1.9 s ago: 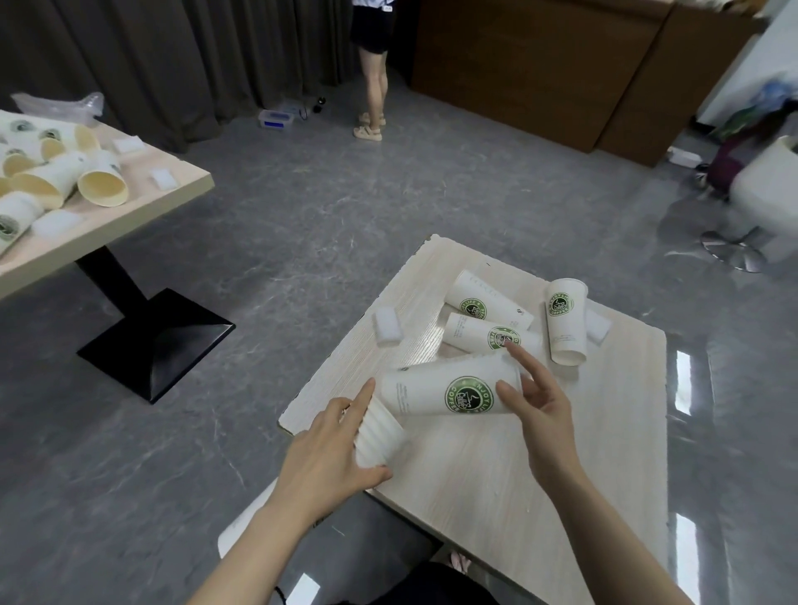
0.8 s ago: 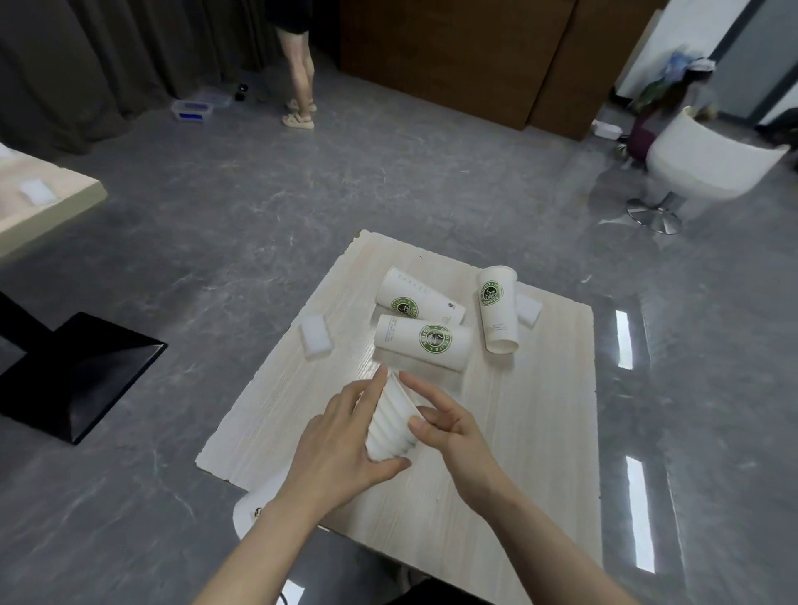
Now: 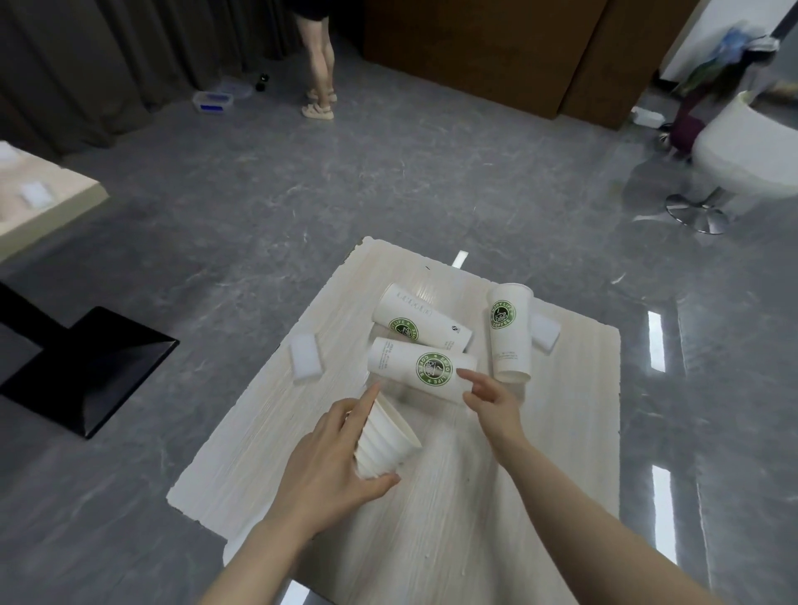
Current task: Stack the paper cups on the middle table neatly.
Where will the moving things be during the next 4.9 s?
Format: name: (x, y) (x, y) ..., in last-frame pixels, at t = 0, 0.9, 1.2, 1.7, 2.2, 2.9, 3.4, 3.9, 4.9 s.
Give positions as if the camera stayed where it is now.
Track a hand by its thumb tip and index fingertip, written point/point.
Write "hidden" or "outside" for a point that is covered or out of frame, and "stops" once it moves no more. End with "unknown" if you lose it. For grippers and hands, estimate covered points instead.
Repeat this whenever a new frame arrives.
stack of white paper cups: (345, 465) (304, 498) (289, 515) (329, 484) (368, 429) (378, 406) (377, 422) (363, 467) (338, 476)
white paper cup with green logo: (421, 368) (439, 404) (422, 421) (399, 432) hidden hidden hidden hidden hidden
white paper cup with green logo: (510, 332) (510, 332) (510, 332) (510, 332) (510, 332) (508, 330) (508, 391) (502, 453) (450, 410)
left hand: (402, 480)/(376, 380) (367, 506)/(347, 400) (357, 523)/(340, 411) (394, 502)/(372, 390) (426, 435)/(405, 344) (431, 415)/(404, 326) (430, 431)/(406, 343) (424, 473)/(407, 380) (405, 480)/(395, 382)
right hand: (466, 398)/(456, 374) (504, 397)/(501, 363) (485, 410)/(484, 373) (406, 450)/(398, 409) (424, 390)/(422, 362) (506, 318)/(501, 287) (505, 364)/(500, 334) (528, 400)/(509, 386) (495, 402)/(487, 375)

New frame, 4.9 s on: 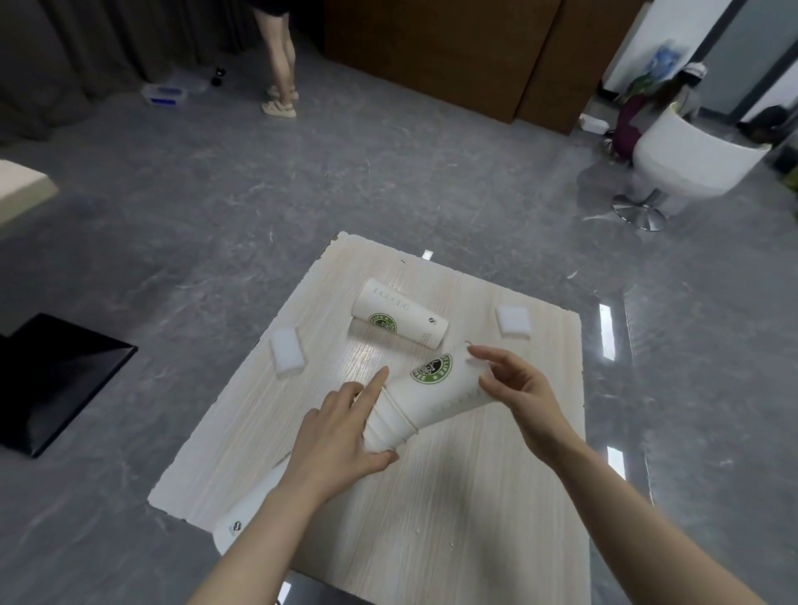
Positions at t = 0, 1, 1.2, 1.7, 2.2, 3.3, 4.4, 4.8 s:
stack of white paper cups: (334, 457) (339, 435) (338, 432) (300, 427) (274, 428) (285, 444) (311, 428) (348, 382)
white paper cup with green logo: (439, 387) (412, 387) hidden hidden hidden hidden hidden hidden
white paper cup with green logo: (399, 314) (399, 314) (399, 314) (399, 314) (399, 314) (392, 320) (385, 351) hidden
left hand: (399, 455)/(384, 365) (416, 440)/(385, 344) (414, 437)/(388, 341) (371, 411)/(352, 336) (346, 408)/(323, 338) (360, 423)/(340, 345) (390, 412)/(354, 324) (386, 373)/(321, 291)
right hand: (478, 378)/(471, 354) (412, 403)/(408, 353) (406, 400)/(401, 351) (394, 349)/(390, 317) (373, 312)/(352, 279) (416, 307)/(423, 304) (419, 367)/(418, 350) (389, 336)/(378, 310)

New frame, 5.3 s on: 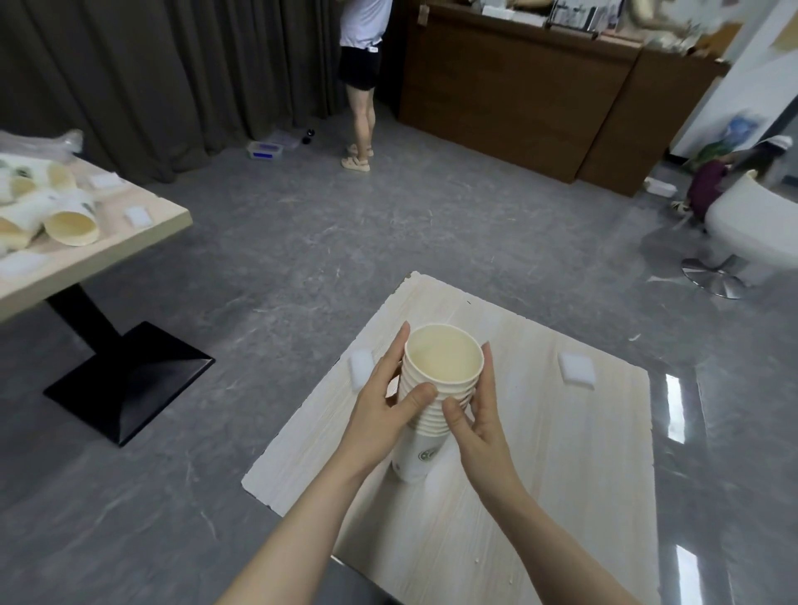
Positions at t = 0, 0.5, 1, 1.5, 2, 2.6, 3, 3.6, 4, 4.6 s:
stack of white paper cups: (433, 399) (343, 393) outside hidden hidden hidden hidden hidden hidden hidden
left hand: (436, 384)/(408, 325) (321, 392)/(284, 316) outside unknown
right hand: (443, 401)/(479, 347) (339, 401)/(378, 315) outside unknown

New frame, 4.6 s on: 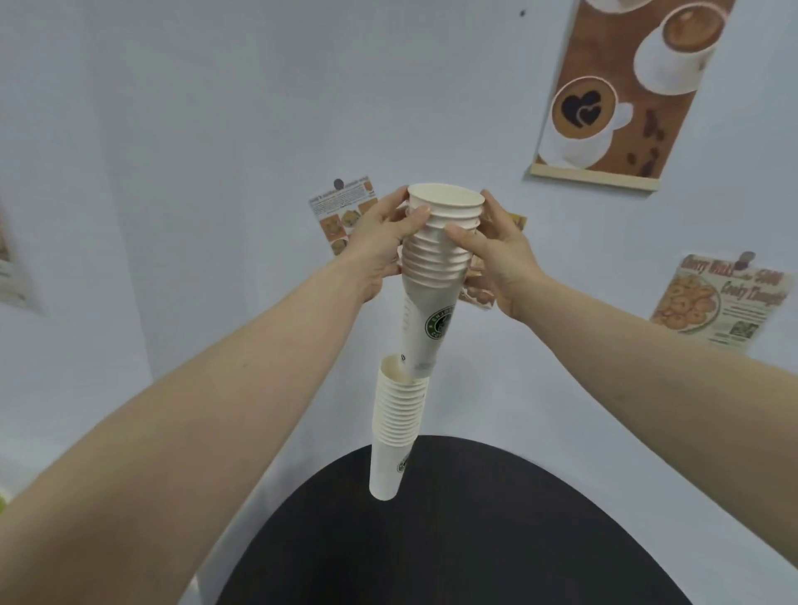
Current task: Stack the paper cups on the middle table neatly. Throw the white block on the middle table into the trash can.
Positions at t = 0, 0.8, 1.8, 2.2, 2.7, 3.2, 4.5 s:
stack of white paper cups: (435, 277) (406, 351) (405, 367) (405, 367) hidden hidden hidden
left hand: (428, 211)/(410, 192) (397, 324)/(391, 307) (433, 412)/(435, 382) outside unknown
right hand: (447, 228)/(480, 197) (411, 340)/(435, 307) (508, 505)/(499, 447) outside unknown

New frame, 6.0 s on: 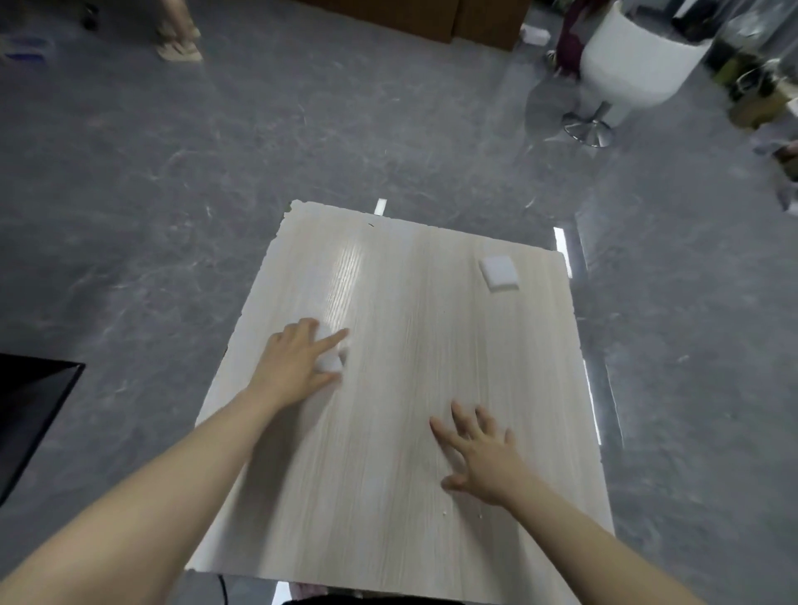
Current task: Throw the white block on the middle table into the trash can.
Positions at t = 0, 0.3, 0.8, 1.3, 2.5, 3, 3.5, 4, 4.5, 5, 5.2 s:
white foam block: (328, 353) (381, 362) (379, 361) (381, 361) outside hidden hidden hidden hidden hidden outside
white foam block: (499, 272) (499, 272) (491, 272) (474, 336) hidden hidden hidden hidden hidden hidden outside
left hand: (334, 378)/(340, 333) (375, 412)/(384, 381) (376, 403)/(387, 372) (380, 412)/(388, 380) outside unknown
right hand: (442, 480)/(434, 415) (463, 386)/(461, 343) (483, 287)/(476, 262) (472, 347)/(451, 325) unknown

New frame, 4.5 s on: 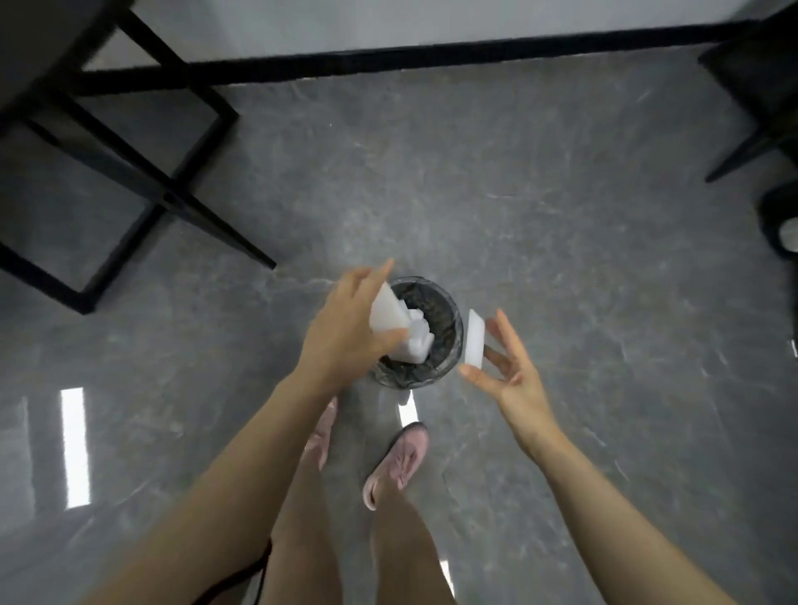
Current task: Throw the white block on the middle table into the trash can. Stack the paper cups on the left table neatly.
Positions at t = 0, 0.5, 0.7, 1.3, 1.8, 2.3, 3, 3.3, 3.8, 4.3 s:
white foam block: (388, 312) (409, 316) (405, 321) hidden hidden hidden hidden hidden hidden hidden
white foam block: (474, 341) (436, 323) (425, 327) hidden hidden hidden hidden hidden hidden hidden
left hand: (404, 332)/(386, 257) (420, 329)/(419, 286) (409, 338)/(416, 300) (468, 269)/(469, 245) unknown
right hand: (459, 370)/(495, 310) (424, 336)/(449, 306) (428, 343)/(447, 318) (538, 289)/(543, 260) unknown

